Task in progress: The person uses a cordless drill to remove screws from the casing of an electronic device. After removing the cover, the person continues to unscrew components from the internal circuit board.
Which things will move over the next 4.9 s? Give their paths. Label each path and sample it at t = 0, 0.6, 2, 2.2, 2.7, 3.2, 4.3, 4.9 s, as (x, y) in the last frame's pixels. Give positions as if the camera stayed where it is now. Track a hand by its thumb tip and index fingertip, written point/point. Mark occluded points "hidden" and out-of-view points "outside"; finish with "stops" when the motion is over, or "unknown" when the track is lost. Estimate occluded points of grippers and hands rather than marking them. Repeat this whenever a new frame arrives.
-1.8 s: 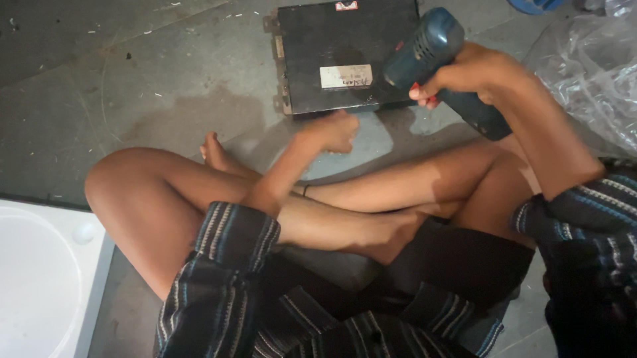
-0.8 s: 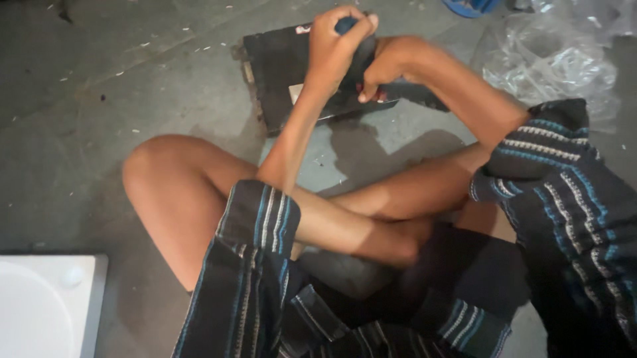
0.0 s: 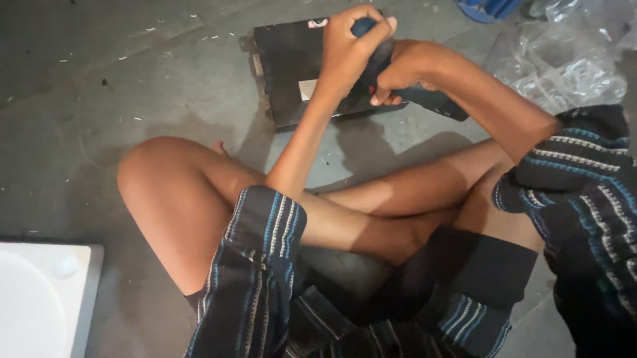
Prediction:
teal cordless drill: (378, 62) (379, 60) (442, 70) (450, 82) (471, 86) (466, 85) (460, 80) (467, 83)
left hand: (391, 23)/(381, 35) (389, 21)/(382, 30) (357, 113)/(359, 102) (372, 118)/(370, 118) (365, 149)/(362, 146) (356, 165)/(349, 153) (377, 148)/(362, 143) (393, 129)/(394, 96)
right hand: (375, 102)/(377, 94) (375, 100)/(380, 94) (414, 99)/(403, 63) (424, 110)/(412, 84) (444, 110)/(435, 73) (445, 108)/(440, 72) (437, 105)/(431, 70) (443, 103)/(440, 70)

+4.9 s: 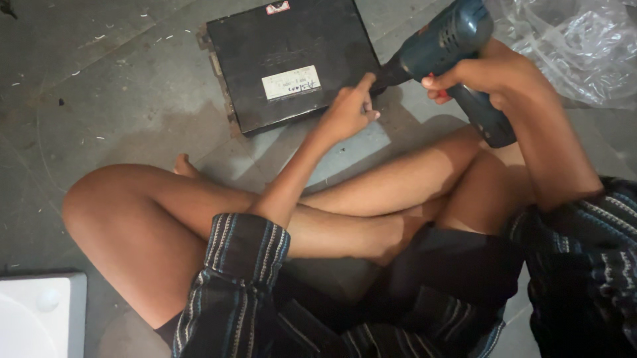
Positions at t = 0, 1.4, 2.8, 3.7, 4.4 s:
teal cordless drill: (453, 58) (404, 19) (398, 32) (424, 37) outside
left hand: (377, 114)/(375, 77) outside outside (370, 90)/(369, 74) (337, 51)/(341, 41)
right hand: (426, 85)/(421, 44) (407, 67)/(400, 62) (387, 71)/(392, 62) (412, 76)/(414, 70) (418, 12)/outside

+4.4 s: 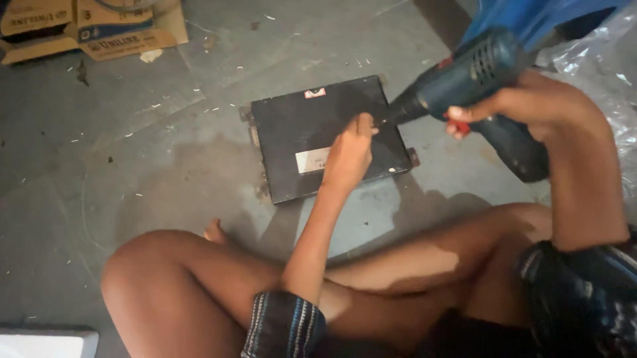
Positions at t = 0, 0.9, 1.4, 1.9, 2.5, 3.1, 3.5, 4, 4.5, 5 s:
teal cordless drill: (473, 92) (469, 87) (466, 90) (464, 91) (467, 90) (520, 85) (471, 86) (427, 70) stops
left hand: (362, 135)/(367, 127) (361, 115)/(357, 108) (355, 121)/(364, 114) (354, 123)/(359, 116) (357, 125)/(355, 123) (327, 125)/(328, 123) (365, 216)/(363, 212) (371, 209)/(371, 205) (386, 205)/(373, 198) (388, 205)/(374, 198)
right hand: (447, 119)/(440, 104) (450, 114)/(438, 80) (444, 120)/(437, 101) (441, 121)/(430, 85) (441, 122)/(429, 100) (471, 108)/(457, 79) (449, 119)/(449, 75) (408, 76)/(412, 66) (411, 76)/(414, 69) (407, 78)/(410, 72)

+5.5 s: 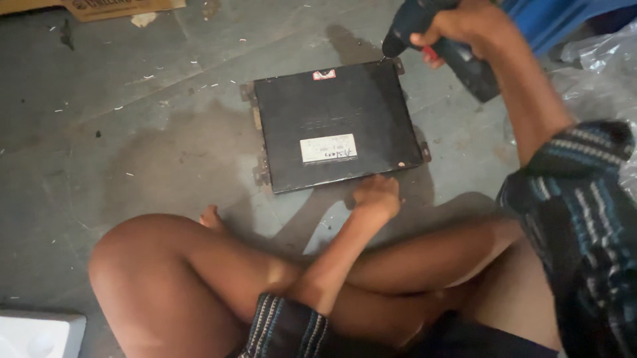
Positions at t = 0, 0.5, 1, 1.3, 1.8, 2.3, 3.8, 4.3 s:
teal cordless drill: (433, 30) (425, 19) (422, 30) (424, 27) (419, 25) (417, 29) (482, 198) (479, 210)
left hand: (405, 201)/(390, 193) (406, 197)/(392, 190) (411, 194)/(397, 181) (412, 197)/(396, 186) (413, 199)/(396, 192) (412, 198)/(398, 189) (366, 201)/(378, 180) (366, 208)/(363, 202)
right hand: (416, 41)/(422, 38) (414, 43)/(421, 43) (420, 42)/(404, 37) (415, 46)/(419, 42) (412, 47)/(416, 41) (408, 51)/(414, 43) (459, 213)/(450, 204) (460, 227)/(452, 220)

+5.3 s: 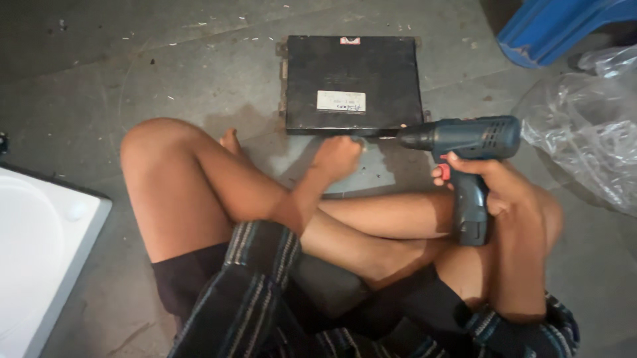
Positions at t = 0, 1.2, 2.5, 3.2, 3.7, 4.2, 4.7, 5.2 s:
teal cordless drill: (466, 149) (364, 24) (360, 30) outside outside stops
left hand: (352, 158)/(352, 152) (342, 31)/(367, 50) (339, 29)/(366, 52) (267, 11)/(301, 20) (211, 1)/outside (219, 1)/outside (255, 9)/(269, 15) (297, 36)/(293, 20)
right hand: (450, 157)/(442, 158) (350, 49)/(363, 6) (350, 51)/(362, 12) (349, 2)/outside (346, 5)/outside (331, 7)/(333, 4) (333, 6)/(335, 2) (329, 12)/(329, 3)

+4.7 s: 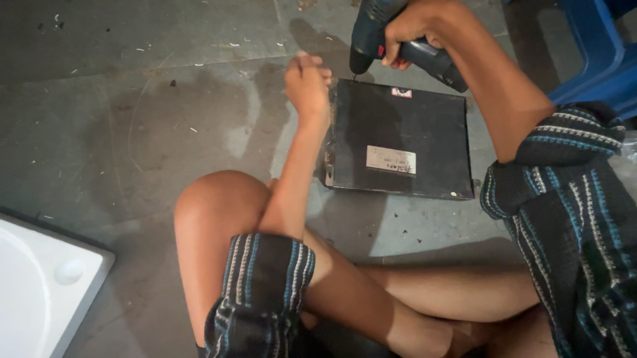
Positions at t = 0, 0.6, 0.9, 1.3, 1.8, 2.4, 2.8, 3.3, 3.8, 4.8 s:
teal cordless drill: (386, 28) (395, 36) (396, 35) (393, 60) (544, 137) (531, 187) (529, 190) (525, 195) (532, 204) (532, 204)
left hand: (307, 57)/(319, 63) (344, 86)/(343, 71) (346, 86)/(345, 71) (346, 85)/(353, 69) (369, 78)/(363, 68) (419, 259)/(418, 250) (421, 258)/(424, 252) (388, 229)/(402, 221) (375, 218)/(377, 214) (380, 190)/(371, 179)
right hand: (389, 63)/(391, 59) (388, 73)/(389, 63) (389, 72)/(390, 61) (386, 96)/(394, 70) (502, 157)/(521, 119) (507, 192)/(544, 160) (506, 209)/(547, 162) (514, 212)/(536, 161) (453, 235)/(447, 214) (488, 218)/(478, 211)

